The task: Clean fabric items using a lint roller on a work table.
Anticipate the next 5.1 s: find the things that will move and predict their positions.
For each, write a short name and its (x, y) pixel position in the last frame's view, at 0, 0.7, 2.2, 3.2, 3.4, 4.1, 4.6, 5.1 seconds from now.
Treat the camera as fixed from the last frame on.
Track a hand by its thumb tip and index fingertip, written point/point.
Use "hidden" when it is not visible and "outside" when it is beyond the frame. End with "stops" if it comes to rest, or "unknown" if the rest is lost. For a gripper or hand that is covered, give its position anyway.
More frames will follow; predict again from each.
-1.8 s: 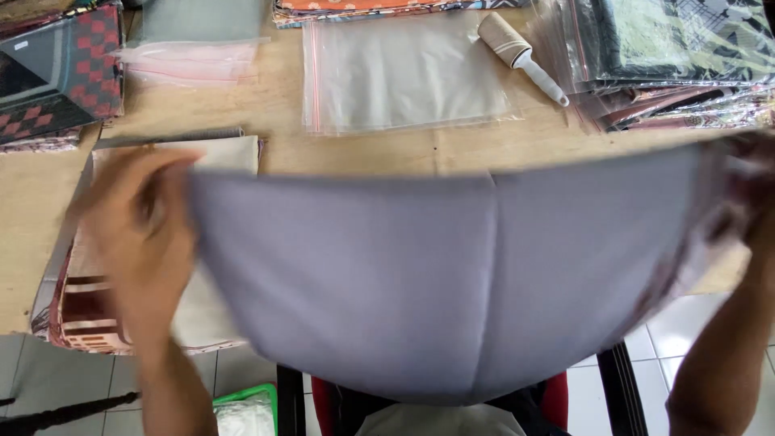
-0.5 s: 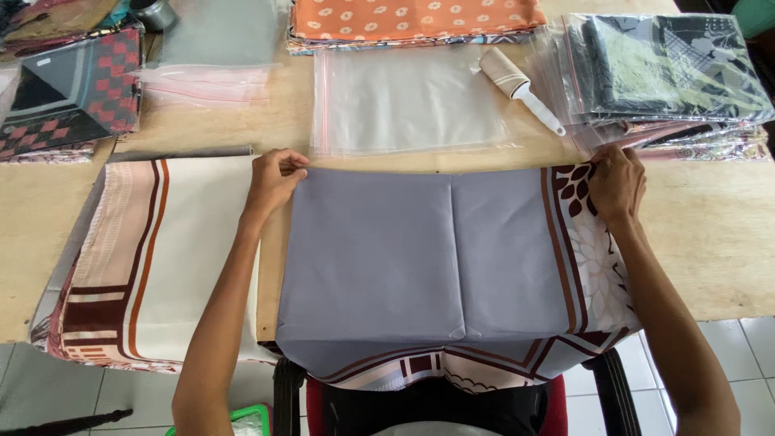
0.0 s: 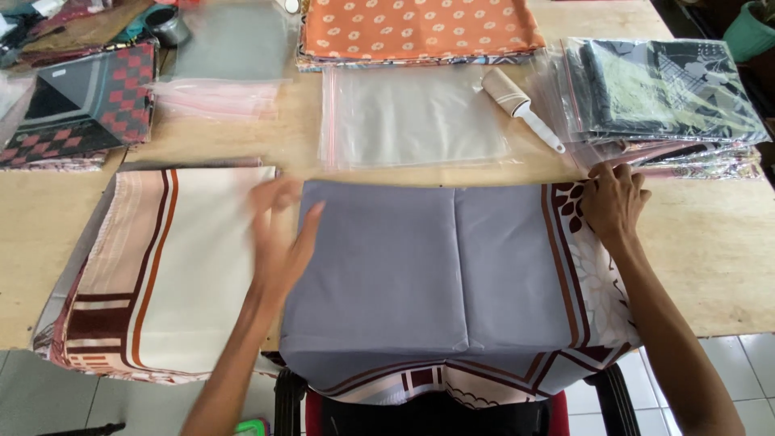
grey scarf with floral border: (458, 276) (458, 276) (457, 271) (448, 276) (448, 274) (452, 268) (451, 270) (441, 265)
lint roller with white handle: (519, 105) (519, 105) (422, 209) (490, 147) (498, 144) (490, 145) (491, 135) (489, 122)
left hand: (312, 209)/(280, 179) (334, 271)/(315, 235) (327, 377)/(298, 386) (449, 408)/(442, 399) (445, 421)/(432, 414) (365, 194)/(354, 180) (342, 188)/(330, 191) (335, 183)/(321, 184)
right hand: (591, 182)/(594, 174) (503, 159)/(519, 128) (448, 240)/(453, 221) (504, 180)/(514, 174) (506, 179)/(517, 173) (512, 171)/(520, 160) (512, 162)/(521, 151) (510, 147)/(520, 138)

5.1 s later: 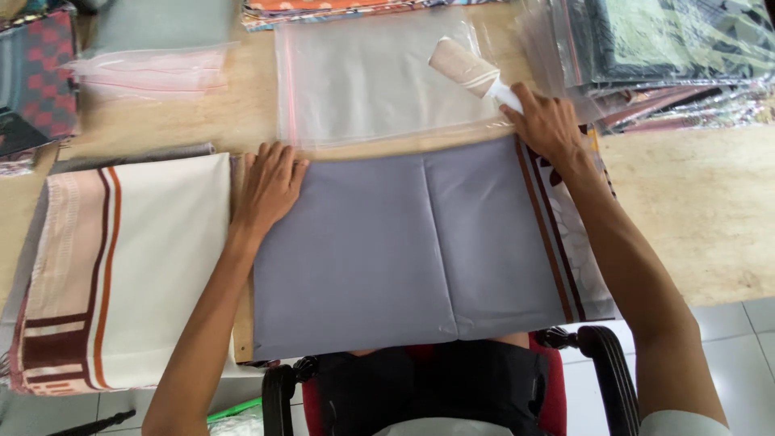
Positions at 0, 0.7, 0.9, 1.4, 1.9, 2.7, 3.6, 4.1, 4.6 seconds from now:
lint roller with white handle: (480, 79) (482, 313) (555, 283) (532, 287) (524, 304) (585, 271) (555, 283) (619, 278) (628, 278)
left hand: (308, 166)/(292, 168) (437, 224)/(443, 181) stops
right hand: (505, 106)/(516, 95) (506, 367)/(509, 338) (584, 356)/(574, 315) (562, 338)/(565, 311) (551, 366)/(558, 336) (597, 334)/(605, 304) (570, 353)/(561, 328) (608, 351)/(637, 333) (616, 333)/(638, 315)

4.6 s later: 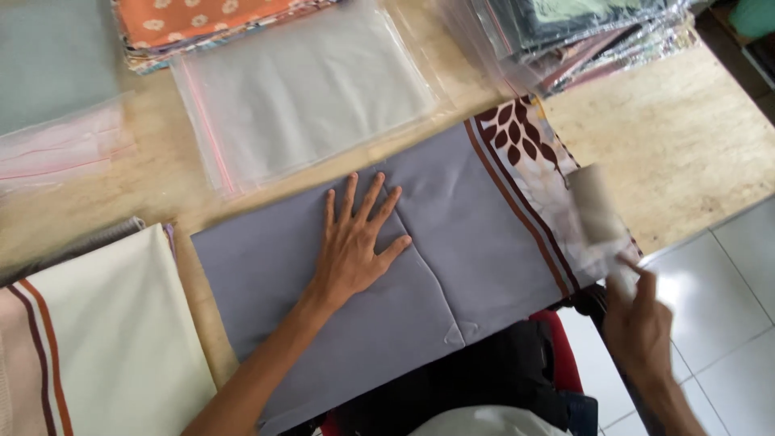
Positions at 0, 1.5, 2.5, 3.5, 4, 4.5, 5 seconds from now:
lint roller with white handle: (602, 230) (608, 217) (480, 167) (518, 145) (443, 209) (508, 168) (548, 142)
left hand: (409, 238)/(399, 188) (408, 238)/(397, 188) (399, 238)/(369, 177) stops
right hand: (604, 287)/(620, 263) (611, 275)/(623, 251) (508, 212)/(500, 177) (537, 191)/(537, 164) (479, 247)/(468, 215) (522, 220)/(531, 192) (551, 192)/(559, 160)

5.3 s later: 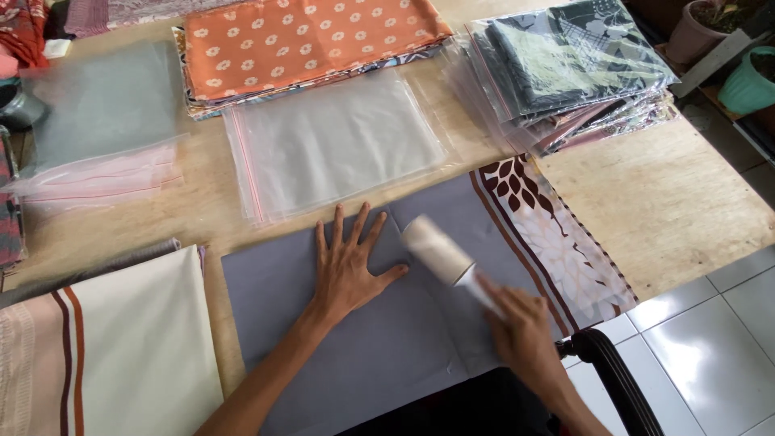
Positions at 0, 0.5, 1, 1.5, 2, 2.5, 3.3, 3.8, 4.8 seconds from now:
lint roller with white handle: (453, 264) (558, 198) (515, 228) (476, 270) (530, 256) (511, 305) (608, 277) (550, 300) (492, 335)
left hand: (409, 270)/(384, 214) (407, 271)/(383, 215) (408, 271)/(383, 215) (408, 271)/(383, 215) (406, 269)/(384, 213) (429, 312)/(427, 248) stops
right hand: (491, 301)/(484, 269) (563, 247)/(574, 217) (534, 274)/(536, 243) (510, 315)/(503, 280) (560, 331)/(547, 314) (532, 357)/(536, 345) (609, 326)/(620, 295) (578, 357)/(570, 326) (529, 390)/(523, 357)

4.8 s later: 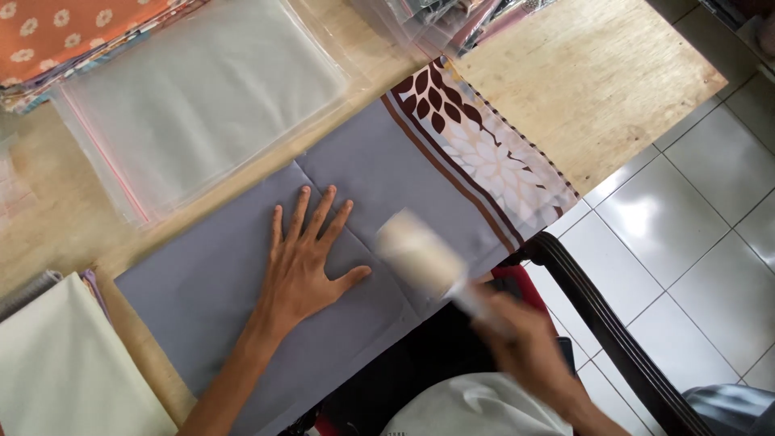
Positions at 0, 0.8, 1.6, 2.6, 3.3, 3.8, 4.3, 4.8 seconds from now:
lint roller with white handle: (441, 272) (466, 230) (546, 173) (468, 240) (521, 187) (502, 205) (487, 216) (474, 231)
right hand: (486, 316)/(475, 287) (501, 283)/(494, 255) (561, 226)/(568, 188) (507, 286)/(499, 247) (544, 239)/(545, 204) (532, 259)/(528, 219) (529, 264)/(517, 226) (518, 270)/(511, 254)

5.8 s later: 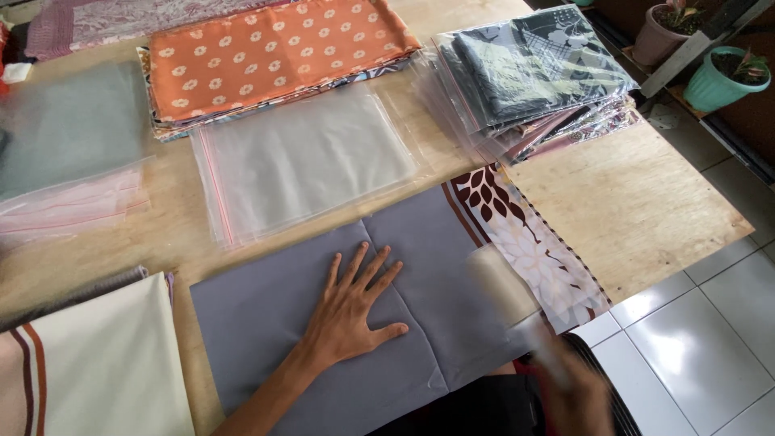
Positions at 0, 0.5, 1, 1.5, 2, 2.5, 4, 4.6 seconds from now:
lint roller with white handle: (517, 305) (557, 273) (491, 253) (429, 276) (456, 239) (497, 193) (496, 205) (513, 193)
left hand: (409, 327)/(401, 262) (408, 327)/(400, 262) (408, 326)/(388, 254) (371, 287)/(355, 233) stops
right hand: (533, 363)/(534, 326) (570, 338)/(574, 297) (515, 305)/(510, 273) (466, 321)/(461, 287) (481, 283)/(479, 255) (512, 238)/(513, 208) (511, 258)/(512, 232) (528, 244)/(530, 215)

